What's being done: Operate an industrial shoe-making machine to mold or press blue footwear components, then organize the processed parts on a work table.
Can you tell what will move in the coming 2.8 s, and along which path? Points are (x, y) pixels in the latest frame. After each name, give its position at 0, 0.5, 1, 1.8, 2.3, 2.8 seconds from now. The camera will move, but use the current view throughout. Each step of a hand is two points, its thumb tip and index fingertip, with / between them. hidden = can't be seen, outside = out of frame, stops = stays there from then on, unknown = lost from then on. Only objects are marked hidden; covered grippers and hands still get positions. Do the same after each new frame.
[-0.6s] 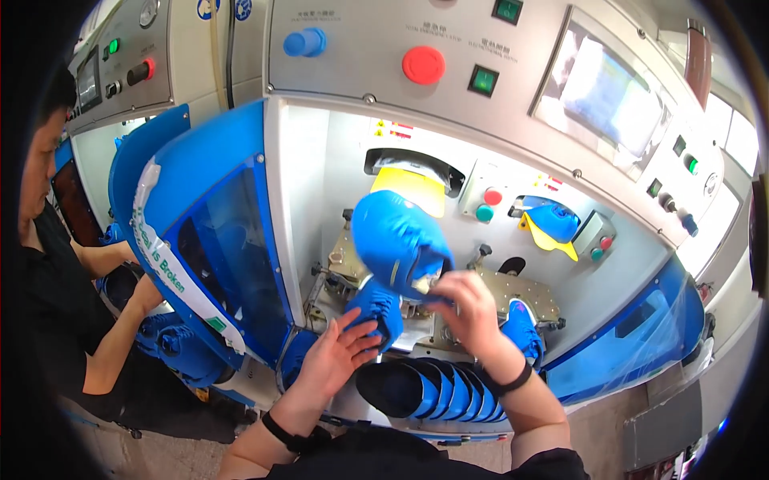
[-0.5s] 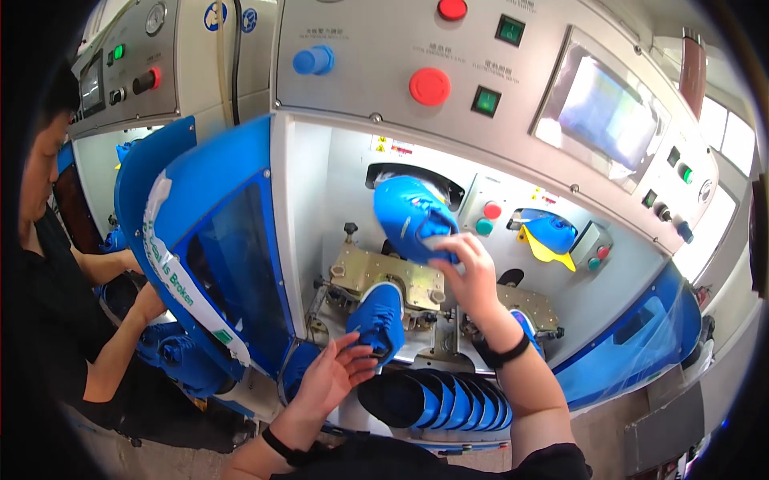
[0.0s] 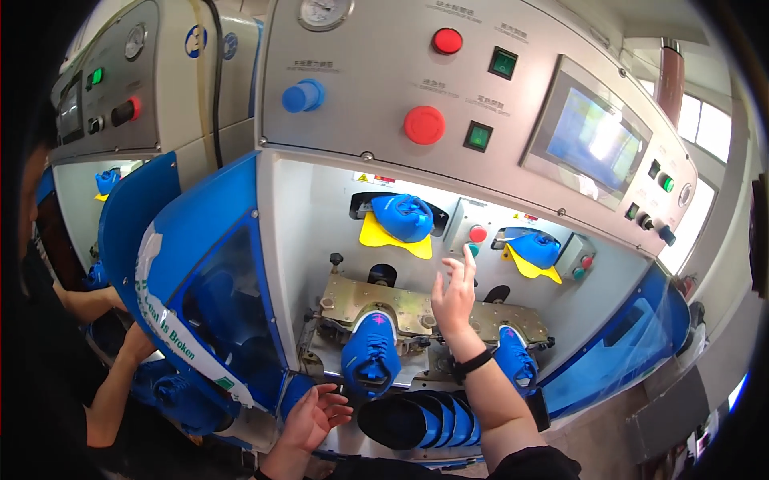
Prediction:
blue laced shoe upper: (514, 358) (514, 358) (514, 358) (577, 387) (597, 380) (579, 395)
left hand: (308, 388)/(332, 388) (378, 411)/(394, 414) (442, 428)/(449, 434) (419, 452)/(431, 412) (412, 448)/(424, 410) (413, 448)/(424, 409)
right hand: (442, 274)/(448, 261) (487, 325)/(493, 314) (508, 406)/(527, 404) (502, 417)/(521, 422) (520, 437)/(529, 430) (515, 450)/(516, 442)

